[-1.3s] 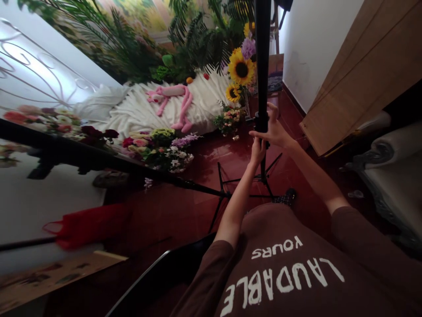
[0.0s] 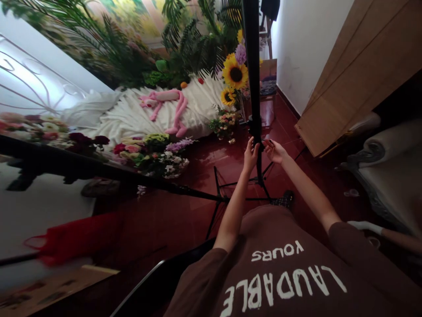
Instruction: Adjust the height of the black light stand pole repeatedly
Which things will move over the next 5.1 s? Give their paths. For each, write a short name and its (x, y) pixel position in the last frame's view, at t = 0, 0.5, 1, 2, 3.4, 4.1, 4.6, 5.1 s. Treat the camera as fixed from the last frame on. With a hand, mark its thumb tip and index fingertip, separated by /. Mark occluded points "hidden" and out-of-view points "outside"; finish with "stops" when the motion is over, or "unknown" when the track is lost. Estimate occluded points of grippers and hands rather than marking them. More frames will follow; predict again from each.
black light stand: (142, 180) (142, 180) (115, 176) (105, 173) (124, 174) (134, 176) stops
black light stand: (256, 116) (221, 161) stops
left hand: (257, 145)/(256, 140) (192, 203)/(194, 207) (146, 189)/(166, 181) (145, 190)/(165, 186) (146, 187)/(162, 180) (150, 185)/(166, 182) (153, 197)/(164, 186) (161, 199)/(163, 189)
right hand: (269, 142)/(266, 141) (250, 166)/(246, 161) (188, 190)/(184, 196) (172, 195)/(184, 192) (139, 196)/(142, 183) (174, 190)/(181, 193) (169, 193)/(185, 195) (177, 186)/(181, 200)

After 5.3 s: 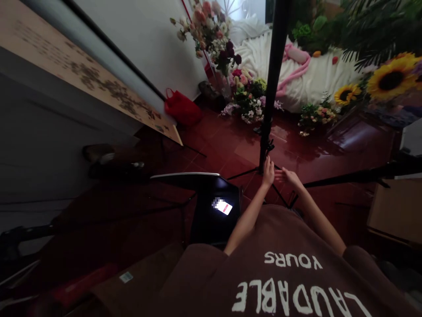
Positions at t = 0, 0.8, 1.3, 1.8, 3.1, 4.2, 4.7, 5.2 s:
black light stand: (376, 173) outside outside outside outside (421, 152) (414, 153) (394, 169)
left hand: (272, 159)/(271, 154) (383, 174)/(381, 167) (381, 174)/(375, 168) unknown
right hand: (283, 167)/(276, 172) (385, 179)/(384, 189) (385, 188)/(397, 189) (394, 159)/(411, 149) (398, 182)/(379, 189) (395, 179)/(379, 191) (402, 177)/(385, 194) (373, 192)/(357, 201)

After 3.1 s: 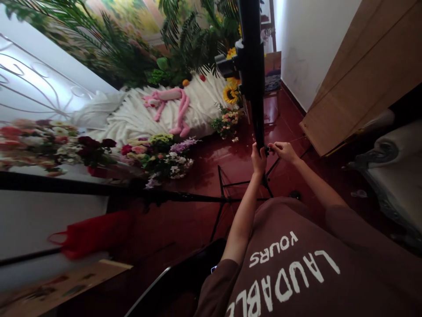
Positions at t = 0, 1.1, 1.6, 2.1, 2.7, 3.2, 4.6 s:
black light stand: (142, 194) (142, 194) (142, 194) (142, 194) (142, 194) (123, 184) (129, 176)
black light stand: (258, 119) (256, 119) (256, 122) (262, 138) stops
right hand: (269, 145)/(272, 153) (269, 142)/(275, 153) (270, 137)/(276, 155) (273, 158)/(271, 173) (198, 186)/(200, 196) (185, 197)/(193, 201) unknown

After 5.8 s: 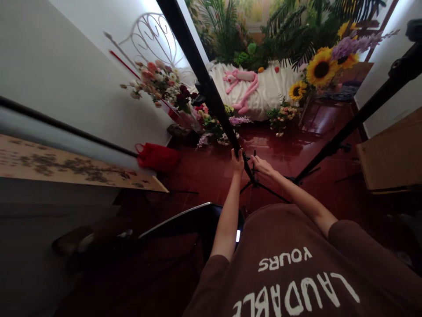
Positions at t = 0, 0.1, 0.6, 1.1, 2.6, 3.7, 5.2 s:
black light stand: (343, 134) (343, 134) (343, 134) (343, 134) (356, 112) (367, 113) (357, 110)
left hand: (240, 148)/(240, 148) (240, 147)/(240, 148) (239, 147)/(239, 146) (272, 166)/(264, 165) (344, 138)/(340, 140) (342, 139)/(337, 139) (341, 141)/(334, 136)
right hand: (249, 156)/(251, 164) (247, 158)/(250, 163) (249, 152)/(249, 161) (280, 172)/(278, 176) (347, 148)/(347, 149) (384, 65)/outside (350, 139)/(347, 153)

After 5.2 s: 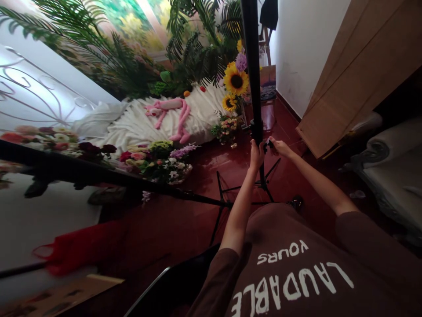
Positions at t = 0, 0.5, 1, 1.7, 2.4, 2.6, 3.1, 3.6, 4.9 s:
black light stand: (145, 185) (145, 185) (145, 185) (134, 175) (130, 169) (107, 170) (124, 169) (137, 168) (153, 189)
black light stand: (256, 114) (257, 121) (255, 137) stops
left hand: (262, 141)/(258, 138) (263, 143)/(260, 139) (182, 210)/(180, 206) (159, 193)/(176, 189) stops
right hand: (268, 137)/(271, 149) (269, 147)/(275, 145) (257, 168)/(258, 170) (188, 192)/(194, 198) (146, 197)/(144, 176) (54, 197)/(32, 159) unknown

